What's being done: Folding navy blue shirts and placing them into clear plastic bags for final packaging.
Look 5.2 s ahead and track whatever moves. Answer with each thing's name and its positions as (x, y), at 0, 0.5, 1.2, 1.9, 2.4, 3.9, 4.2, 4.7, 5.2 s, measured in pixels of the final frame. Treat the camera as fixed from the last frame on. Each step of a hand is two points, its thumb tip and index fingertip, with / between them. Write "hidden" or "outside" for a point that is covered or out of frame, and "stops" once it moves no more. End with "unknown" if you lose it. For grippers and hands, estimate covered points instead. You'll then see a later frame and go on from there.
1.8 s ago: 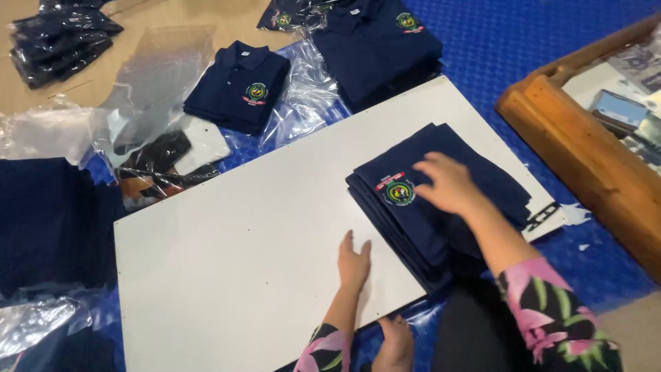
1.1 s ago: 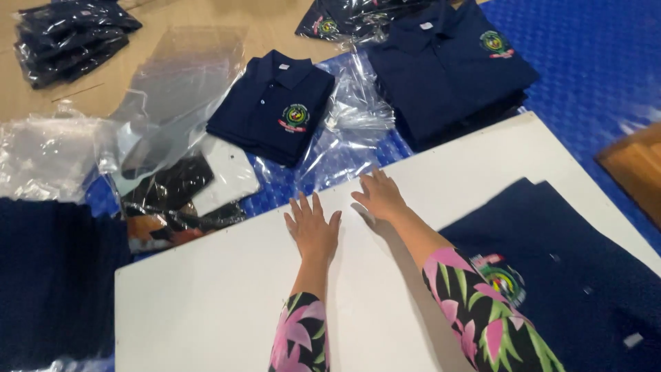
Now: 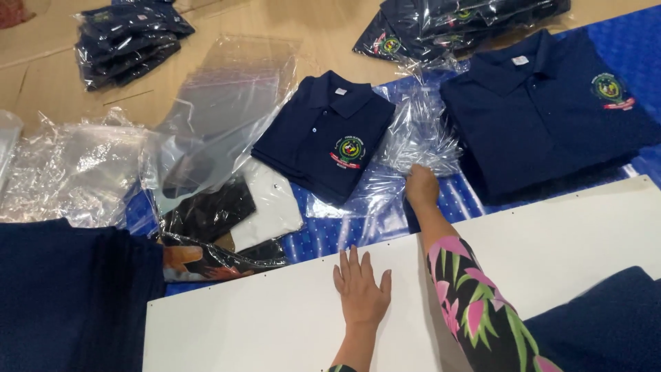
bunch of clear plastic bags: (413, 145) (404, 186) (403, 351) outside outside outside stops
left hand: (386, 271)/(365, 253) (386, 272)/(365, 253) (319, 318)/(349, 287) outside outside outside outside outside outside
right hand: (413, 177)/(413, 178) (378, 213)/(387, 217) outside outside outside outside outside outside outside

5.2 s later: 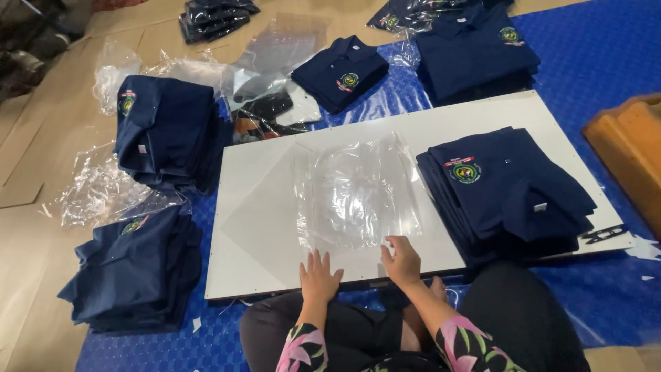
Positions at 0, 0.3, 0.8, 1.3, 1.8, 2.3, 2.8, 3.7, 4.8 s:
clear plastic bag: (356, 194) (339, 206) (326, 210) (353, 213) (347, 215) (345, 214) (344, 213) (338, 213) (338, 213)
left hand: (343, 269)/(327, 253) (346, 279)/(341, 283) (347, 276)/(347, 266) (337, 271)/(333, 256) (334, 268)/(332, 267) (331, 270)/(330, 272) (330, 267)/(325, 268) (336, 266)/(328, 255) (441, 242)/(443, 247)
right hand: (383, 246)/(387, 241) (367, 251)/(364, 234) (362, 262)/(363, 251) (408, 235)/(409, 226) (396, 244)/(400, 232) (401, 237)/(398, 240) (408, 231)/(405, 232) (472, 236)/(477, 210) (469, 233)/(467, 230)

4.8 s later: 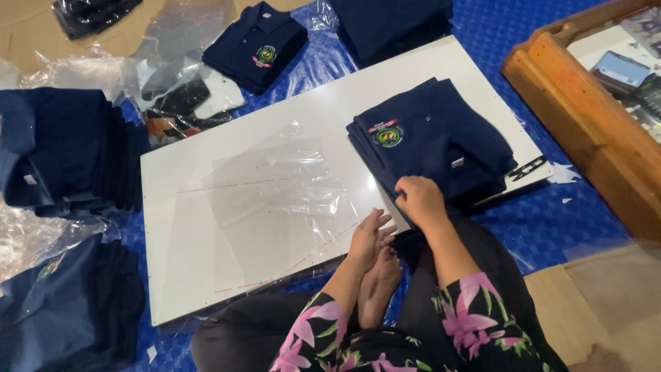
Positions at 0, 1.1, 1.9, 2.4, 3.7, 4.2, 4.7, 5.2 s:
navy polo shirt with logo: (432, 139) (401, 172) (355, 190) (348, 175) (313, 274) (320, 278) (307, 291) (305, 284)
clear plastic bag: (284, 196) (284, 196) (284, 196) (284, 196) (263, 219) (267, 212) (273, 207) (275, 209)
left hand: (375, 209)/(382, 212) (356, 203)/(354, 201) (369, 233)/(367, 227) (294, 287)/(293, 258) (266, 259)/(265, 250) (260, 260)/(258, 248) (282, 259)/(260, 239) (279, 254)/(286, 237)
right hand: (404, 193)/(400, 190) (442, 182)/(456, 180) (356, 210)/(363, 199) (376, 202)/(378, 179) (355, 262)/(337, 250) (361, 265)/(345, 256) (356, 270)/(336, 266) (352, 270)/(334, 258)

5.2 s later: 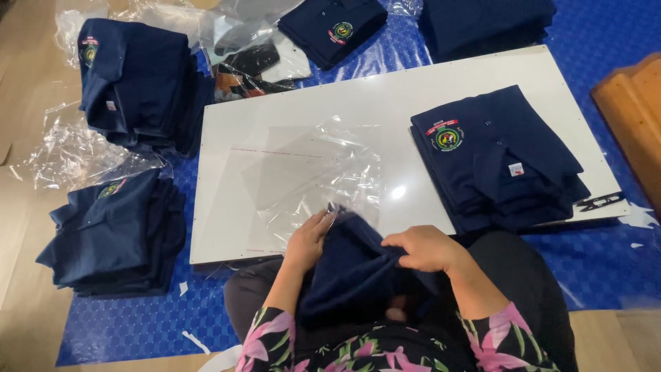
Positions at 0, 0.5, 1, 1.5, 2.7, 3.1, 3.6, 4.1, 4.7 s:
navy polo shirt with logo: (351, 263) (364, 226) (351, 209) (330, 201) (339, 201) (312, 206) (335, 194) (360, 189) (345, 194)
clear plastic bag: (325, 186) (323, 184) (325, 188) (314, 190) (328, 190) (319, 198) (340, 191) (367, 189) (356, 198)
left hand: (324, 230)/(334, 215) (314, 234)/(324, 213) (355, 228)/(365, 209) (315, 204)/(279, 202) (318, 231)/(276, 228) (359, 197)/(358, 184) (435, 295)/(447, 262) (369, 252)/(369, 247) (332, 225)/(363, 231)
right hand: (399, 262)/(381, 246) (404, 236)/(401, 218) (382, 237)/(380, 213) (360, 237)/(365, 211) (371, 232)/(369, 219) (355, 236)/(361, 235) (361, 228)/(363, 201) (372, 205)/(374, 190) (356, 201)/(355, 186)

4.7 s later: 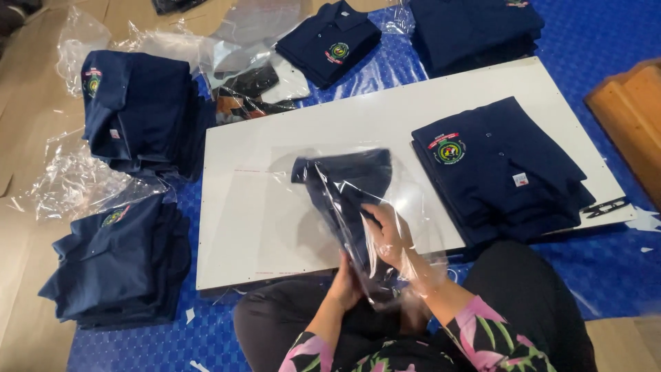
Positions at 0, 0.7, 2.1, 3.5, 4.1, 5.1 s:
navy polo shirt with logo: (353, 212) (364, 212) (360, 200) (343, 195) (342, 219) (343, 211)
clear plastic bag: (364, 215) (374, 212) (359, 201) (349, 200) (351, 221) (348, 211)
left hand: (341, 244)/(372, 248) (303, 222)/(306, 226) (325, 224)/(299, 216) (307, 221)/(277, 215) (334, 228)/(333, 224) (337, 177)/(340, 159)
right hand: (365, 220)/(364, 205) (395, 206)/(391, 196) (334, 213)/(326, 196) (364, 215)/(369, 189) (422, 240)/(418, 233) (428, 258)/(417, 225)

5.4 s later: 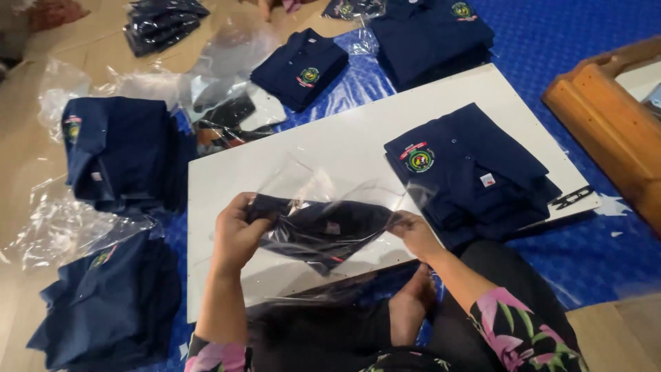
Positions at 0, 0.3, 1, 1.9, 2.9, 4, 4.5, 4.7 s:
navy polo shirt with logo: (320, 229) (317, 255) (315, 228) (320, 206) (319, 205) (317, 196) stops
clear plastic bag: (325, 219) (316, 243) (310, 221) (328, 217) (326, 218) (325, 211) stops
left hand: (268, 221)/(266, 199) (251, 229)/(246, 218) (245, 206)/(242, 199) (345, 306)/(338, 283) (295, 260)/(291, 261) (299, 285)/(294, 276) (289, 285)/(285, 268) (291, 287)/(289, 271)
right hand: (388, 229)/(384, 223) (372, 219)/(380, 210) (362, 174)/(360, 170) (361, 284)/(358, 282) (372, 221)/(384, 216) (314, 276)/(316, 273) (290, 285)/(297, 286) (291, 284)/(296, 286)

